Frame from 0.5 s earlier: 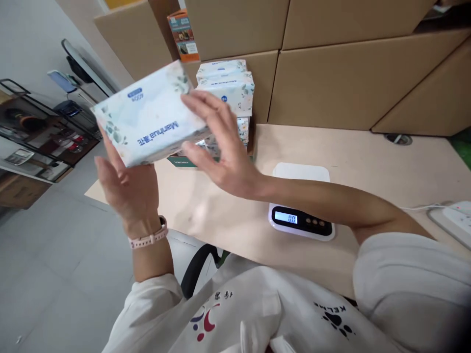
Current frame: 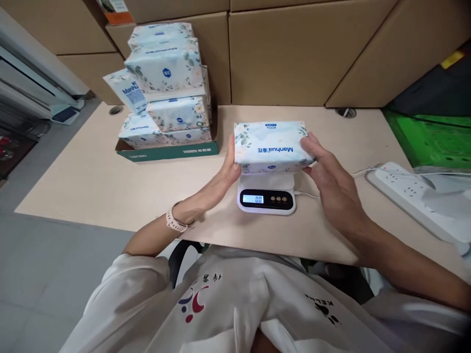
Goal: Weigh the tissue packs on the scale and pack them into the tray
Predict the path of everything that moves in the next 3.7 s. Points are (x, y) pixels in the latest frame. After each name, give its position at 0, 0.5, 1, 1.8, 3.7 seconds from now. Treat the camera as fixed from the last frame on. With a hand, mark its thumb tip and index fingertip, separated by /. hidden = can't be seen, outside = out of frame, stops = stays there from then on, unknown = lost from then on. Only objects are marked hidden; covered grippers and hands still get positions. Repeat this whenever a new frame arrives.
floral Manhua tissue pack: (271, 146) (273, 154) (273, 154) (273, 154) (348, 120)
left hand: (234, 163)/(233, 128) (221, 160)/(226, 136) (205, 150)/(223, 140) (208, 149)/(229, 144) (332, 93)/(343, 110)
right hand: (310, 167)/(299, 140) (334, 169)/(331, 141) (348, 172)/(346, 143) (349, 174)/(340, 146) (367, 119)/(363, 113)

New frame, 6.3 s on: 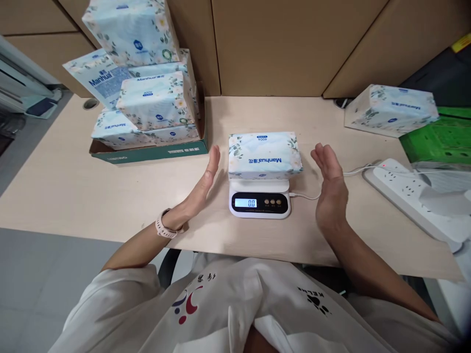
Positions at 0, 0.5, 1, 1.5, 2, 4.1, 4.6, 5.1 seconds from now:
floral Manhua tissue pack: (155, 100) (155, 100) (155, 100) (155, 100) (155, 100) hidden (261, 135) (263, 158)
right hand: (330, 181)/(327, 147) (354, 179)/(321, 154) (355, 179)/(319, 156) (353, 178)/(316, 158) (353, 177)/(315, 158) unknown

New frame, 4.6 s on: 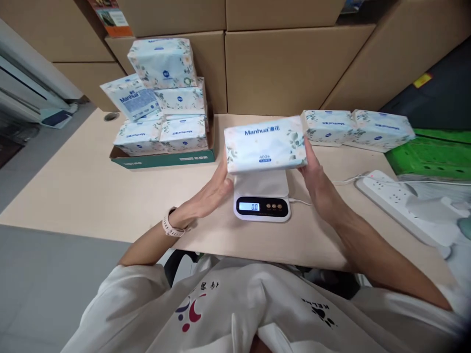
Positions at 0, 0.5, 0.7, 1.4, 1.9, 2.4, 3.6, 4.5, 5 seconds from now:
floral Manhua tissue pack: (265, 144) (266, 164) (267, 163) (267, 163) (267, 163) (267, 163) (302, 141) (397, 107) (397, 107)
left hand: (228, 181)/(236, 139) (230, 177)/(234, 151) (214, 170)/(224, 151) (214, 171)/(224, 151) (217, 170)/(225, 150) (214, 166)/(228, 154) (270, 163)/(276, 138) (305, 137)/(308, 138) unknown
right hand: (320, 167)/(298, 133) (308, 188)/(304, 159) (327, 188)/(325, 156) (335, 189)/(321, 160) (340, 188)/(323, 161) (342, 187)/(322, 159) (328, 162)/(322, 136) unknown

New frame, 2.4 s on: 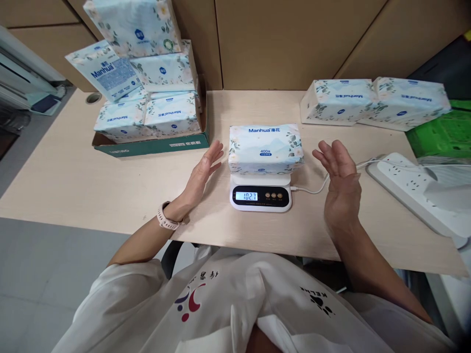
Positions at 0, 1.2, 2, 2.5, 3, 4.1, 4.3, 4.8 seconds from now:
floral Manhua tissue pack: (266, 148) (309, 119) (432, 72) stops
floral Manhua tissue pack: (135, 25) (135, 25) (135, 25) (135, 25) (142, 24) (264, 149) stops
left hand: (204, 153)/(221, 138) (268, 148)/(277, 117) (315, 111)/(318, 114) unknown
right hand: (354, 176)/(332, 142) (340, 145)/(334, 113) unknown

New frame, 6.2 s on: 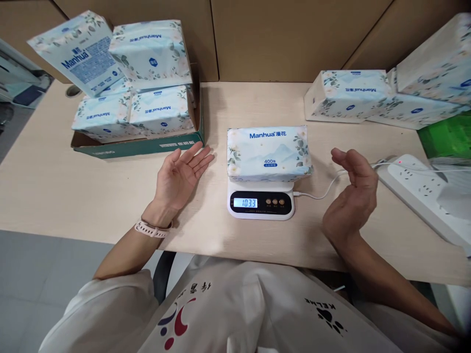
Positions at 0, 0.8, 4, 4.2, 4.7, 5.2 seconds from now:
floral Manhua tissue pack: (150, 54) (150, 54) (148, 22) (224, 10) (268, 149) (267, 145)
right hand: (355, 188)/(351, 152) (362, 189)/(331, 157) outside outside (340, 156)/(308, 126) (360, 173)/(391, 131)

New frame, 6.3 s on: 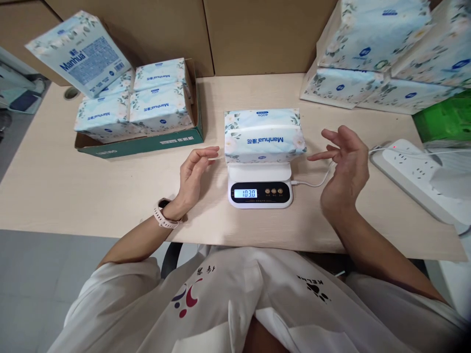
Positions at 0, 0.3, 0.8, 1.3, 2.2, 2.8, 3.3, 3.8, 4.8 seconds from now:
floral Manhua tissue pack: (263, 135) (263, 135) (263, 135) (263, 135) (263, 136) (389, 11) outside outside outside
floral Manhua tissue pack: (160, 109) (160, 109) (160, 109) (160, 109) (160, 109) (160, 109) (160, 109) (160, 109) (179, 91)
left hand: (207, 154)/(216, 155) (207, 155)/(216, 157) (208, 155)/(217, 158) (208, 156)/(217, 159) (217, 153)/(225, 136) (326, 89)/outside outside (125, 78)/(126, 91) (87, 104)/(136, 70)
right hand: (350, 158)/(337, 129) (346, 157)/(334, 130) (345, 158)/(331, 131) (342, 158)/(326, 133) (302, 157)/(298, 127) (339, 98)/outside (420, 2)/outside (240, 77)/(230, 68) (240, 63)/(220, 32)

